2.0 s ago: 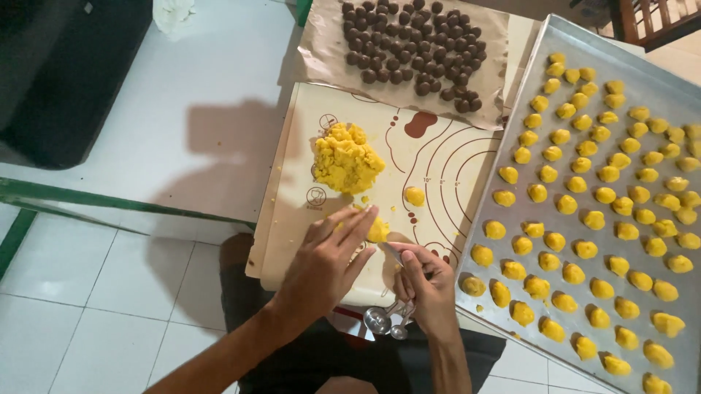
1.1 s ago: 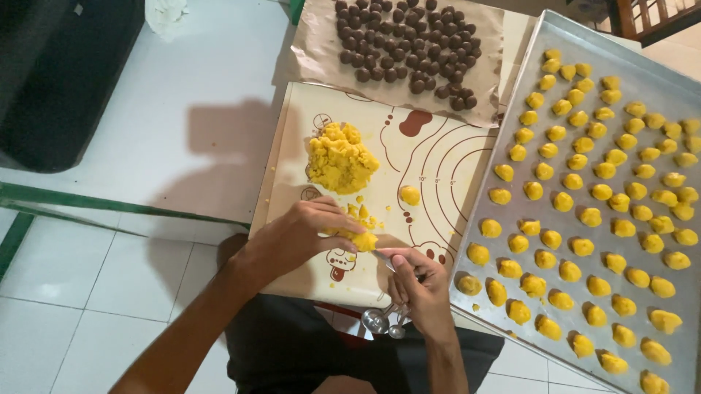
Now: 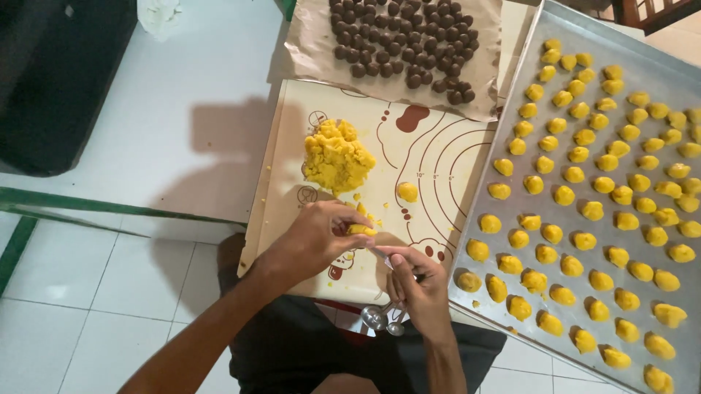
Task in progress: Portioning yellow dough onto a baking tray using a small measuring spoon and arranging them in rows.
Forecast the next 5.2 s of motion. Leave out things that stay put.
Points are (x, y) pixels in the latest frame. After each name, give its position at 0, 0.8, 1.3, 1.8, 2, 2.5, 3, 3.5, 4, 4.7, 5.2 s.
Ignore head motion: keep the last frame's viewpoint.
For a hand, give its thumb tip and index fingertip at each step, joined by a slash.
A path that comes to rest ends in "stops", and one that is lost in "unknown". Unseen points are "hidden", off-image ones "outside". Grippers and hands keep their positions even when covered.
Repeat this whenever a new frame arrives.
left hand: (374, 245)/(375, 227) (363, 227)/(367, 233) (365, 238)/(380, 205) (366, 258)/(367, 206) (362, 261)/(362, 213) (385, 243)/(377, 244) (364, 226)/(366, 203) (361, 256)/(370, 239) (362, 249)/(370, 237) (365, 249)/(375, 234) (331, 253)/(375, 233)

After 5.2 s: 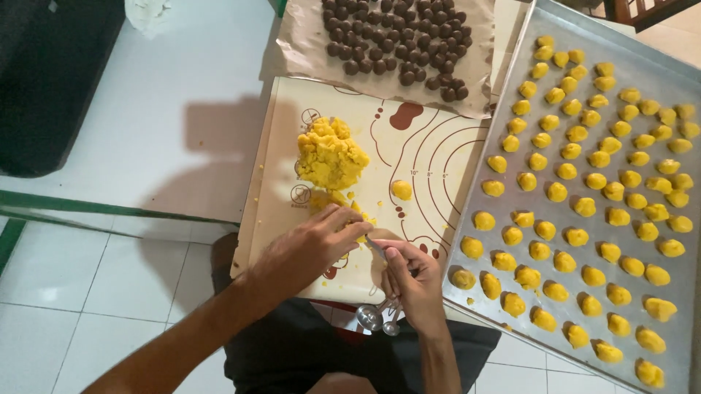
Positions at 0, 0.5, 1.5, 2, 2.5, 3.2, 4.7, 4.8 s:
small yellow dough ball: (360, 231) (356, 228) (427, 204) stops
left hand: (325, 251)/(369, 230) (355, 238)/(368, 225) (423, 218)/(431, 193) (379, 203)/(383, 180) (332, 238)/(335, 191) (325, 231)/(339, 194) (353, 254)/(374, 214) (364, 254)/(378, 212)

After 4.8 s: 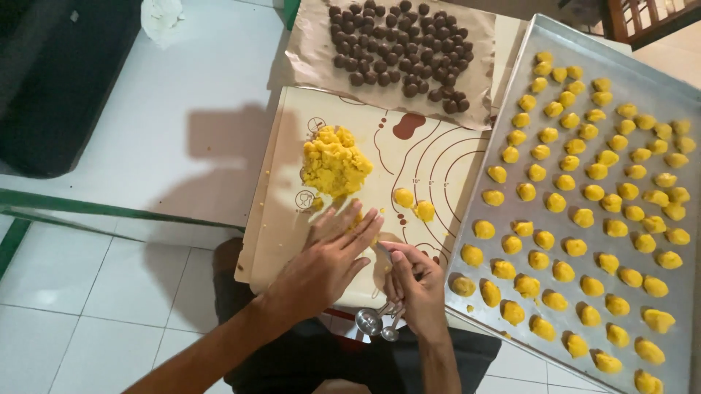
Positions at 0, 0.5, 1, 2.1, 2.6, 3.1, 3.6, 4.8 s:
small yellow dough ball: (365, 231) (363, 234) (361, 238) (363, 234) (358, 238) (353, 240) (357, 238) (360, 235)
left hand: (368, 258)/(382, 217) (369, 246)/(384, 225) (355, 248)/(369, 232) (364, 251)/(370, 217) (364, 253)/(374, 224) (366, 253)/(372, 243) (360, 249)/(375, 230) (360, 258)/(361, 213)

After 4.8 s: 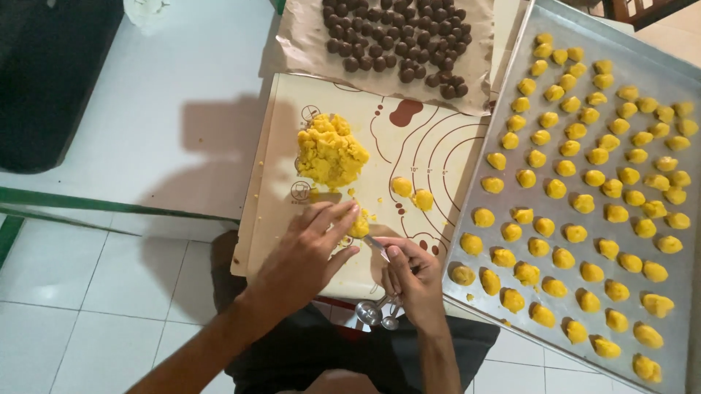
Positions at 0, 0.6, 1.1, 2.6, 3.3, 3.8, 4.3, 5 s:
left hand: (359, 249)/(359, 204) (368, 259)/(363, 206) (367, 235)/(368, 220) (359, 243)/(366, 232) (358, 236)/(364, 223) (349, 240)/(363, 227) (355, 231)/(368, 217) (357, 249)/(366, 226)

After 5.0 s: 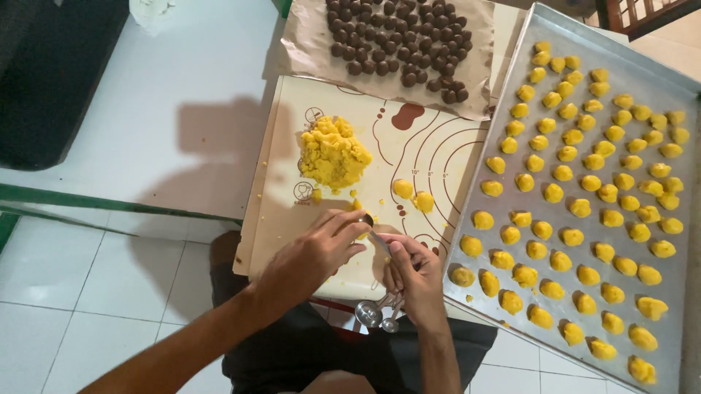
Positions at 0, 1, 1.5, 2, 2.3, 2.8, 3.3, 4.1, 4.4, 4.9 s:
metal measuring spoon set: (389, 276) (390, 277) (388, 280) (393, 280) (391, 280) (395, 269) (397, 272) stops
small yellow dough ball: (360, 233) (365, 224) hidden hidden hidden (382, 176) stops
left hand: (359, 249)/(368, 227) (368, 238)/(374, 212) (395, 197)/(408, 173) (380, 185)/(390, 171) (370, 189)/(389, 171) (339, 212)/(338, 184) (355, 228)/(374, 200) (371, 228)/(382, 209) (364, 226)/(383, 203) (329, 225)/(316, 186)
right hand: (393, 244)/(375, 238) (394, 245)/(376, 240) (390, 247)/(372, 246) (391, 247)/(373, 249) (391, 247)/(373, 249) (405, 243)/(388, 236) (412, 241)/(398, 230) (419, 240)/(406, 227) stops

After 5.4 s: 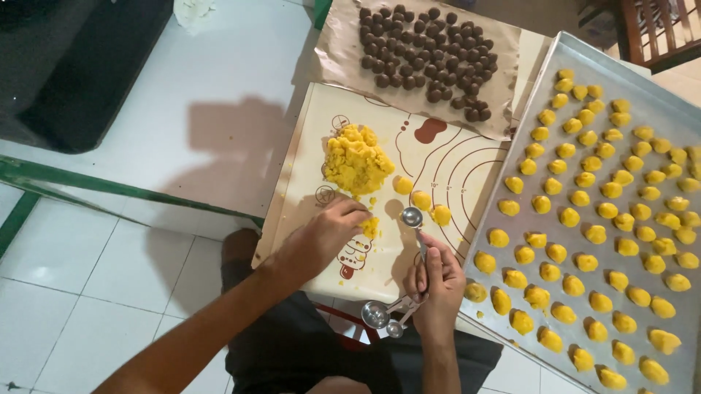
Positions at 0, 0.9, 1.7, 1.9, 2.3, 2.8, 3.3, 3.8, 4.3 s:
left hand: (360, 234)/(371, 213) (355, 275)/(354, 245) (358, 243)/(364, 207) (361, 227)/(366, 200) (362, 203)/(375, 176) (359, 217)/(366, 201) (349, 191)/(333, 153) (340, 191)/(329, 178) (378, 237)/(379, 199)

